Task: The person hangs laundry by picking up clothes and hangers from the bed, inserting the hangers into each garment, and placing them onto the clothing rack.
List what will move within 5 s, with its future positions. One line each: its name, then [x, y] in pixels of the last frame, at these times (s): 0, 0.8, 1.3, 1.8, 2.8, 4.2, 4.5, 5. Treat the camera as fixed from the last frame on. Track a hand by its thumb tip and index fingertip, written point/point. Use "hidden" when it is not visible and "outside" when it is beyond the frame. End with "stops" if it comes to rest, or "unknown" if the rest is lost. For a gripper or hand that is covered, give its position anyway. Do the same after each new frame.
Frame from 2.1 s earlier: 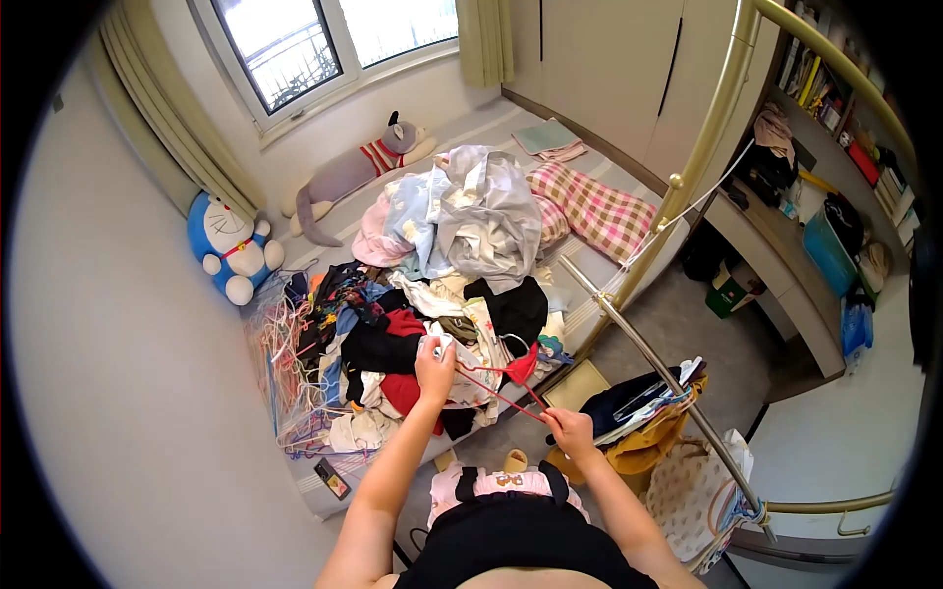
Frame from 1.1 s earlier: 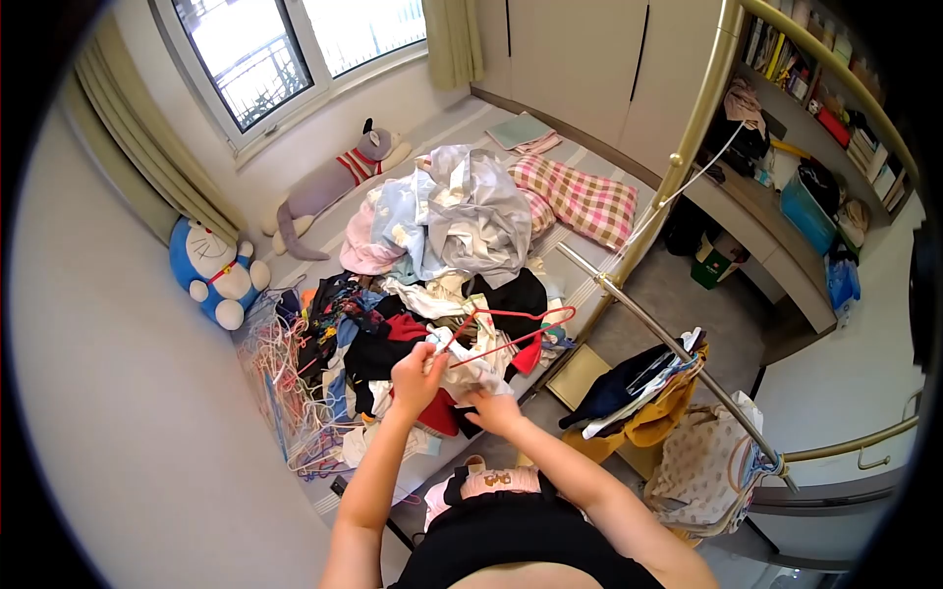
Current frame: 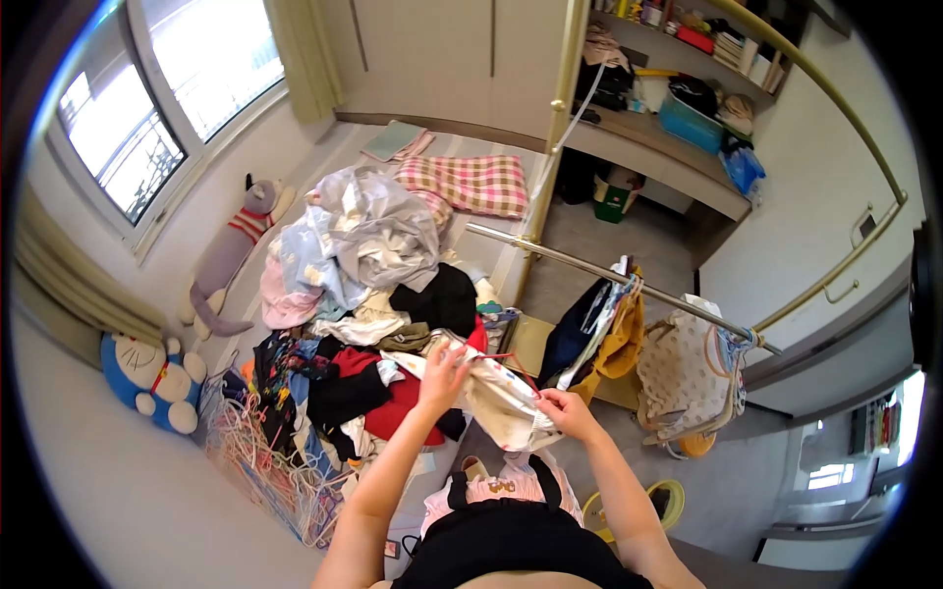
red hanger: [504, 374] [570, 288] hidden hidden hidden hidden hidden hidden
white patterned garment: [501, 401] [541, 350] [566, 317] [576, 317] stops
black garment: [346, 398] [346, 398] [346, 398] [346, 398] [341, 390] [359, 431] [348, 458] [334, 462]
left hand: [467, 367]/[461, 351] [550, 318]/[547, 312] [575, 322]/[572, 319] [478, 379]/[475, 375] [350, 409]/[354, 410] [348, 484]/[337, 473] [322, 494]/[318, 491] [283, 496]/[273, 500]
right hand: [538, 404]/[536, 402] [563, 308]/[559, 310] [578, 314]/[575, 315] [537, 352]/[544, 335] [367, 389]/[371, 401] [337, 472]/[325, 473] [315, 450]/[309, 443] [315, 469]/[310, 465]

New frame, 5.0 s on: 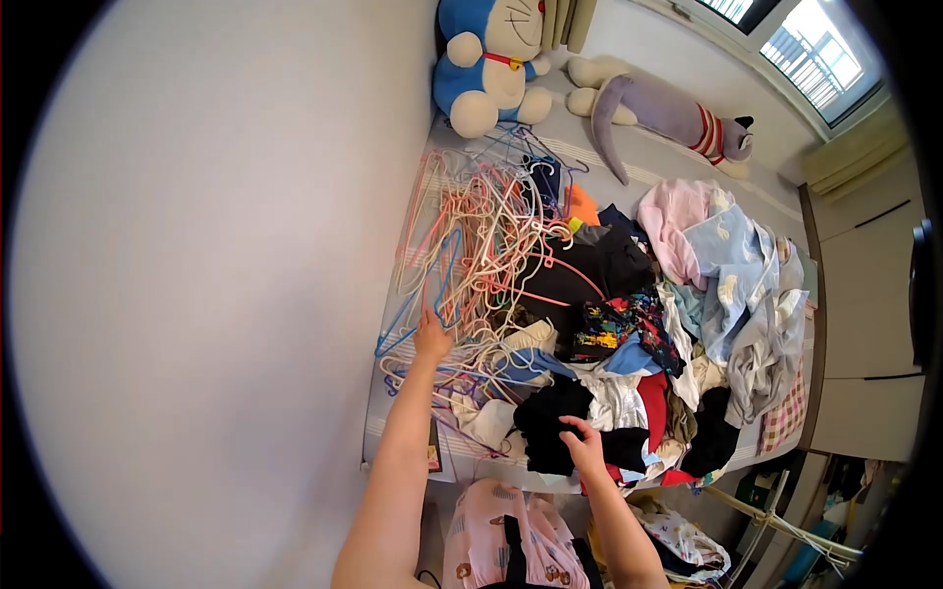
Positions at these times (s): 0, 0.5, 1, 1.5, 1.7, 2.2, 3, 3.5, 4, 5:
black garment: [557, 423] [561, 426] [569, 429] [608, 472] [622, 487] [656, 553] [665, 548] outside outside [672, 588]
blue hanger: [424, 292] [473, 297] [489, 292] [641, 437] [658, 474] [689, 541] [682, 569] [678, 573] [704, 578] [673, 562]
left hand: [448, 328]/[432, 309] [466, 347]/[455, 327] [486, 350]/[487, 349] [601, 465]/[613, 457] [594, 505]/[606, 483] [655, 531]/[663, 523] [702, 542]/[699, 529] outside outside [686, 579]/[679, 575]
right hand: [563, 435]/[562, 420] [564, 445]/[562, 431] [570, 456]/[577, 434] [644, 482]/[636, 477] [668, 511]/[664, 507] [698, 585]/[692, 584] outside outside outside outside

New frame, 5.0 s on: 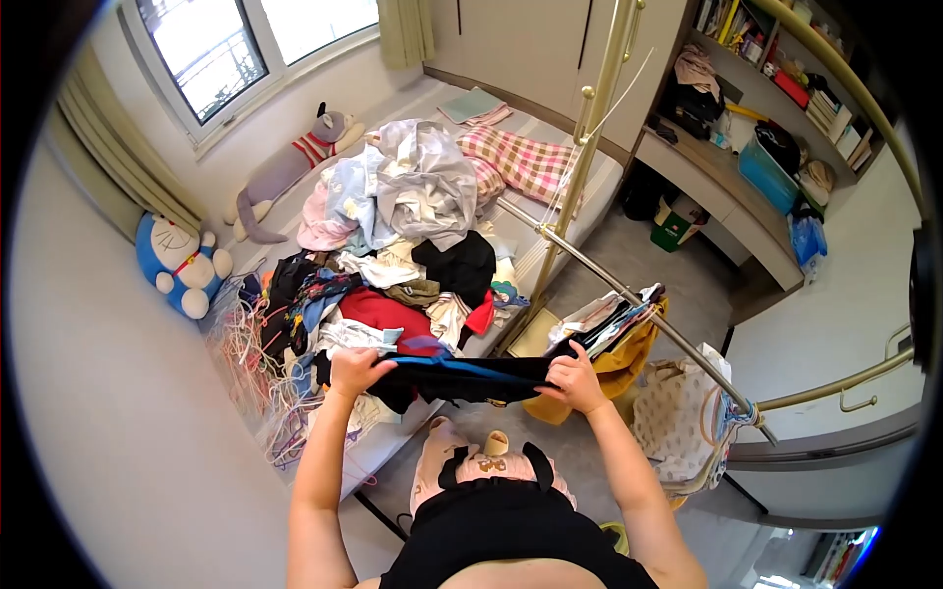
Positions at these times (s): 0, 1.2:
black garment: [460, 380] [567, 309]
blue hanger: [460, 364] [596, 294]
left hand: [392, 363]/[367, 367] [501, 326]/[505, 320]
right hand: [540, 389]/[555, 383] [584, 296]/[577, 298]

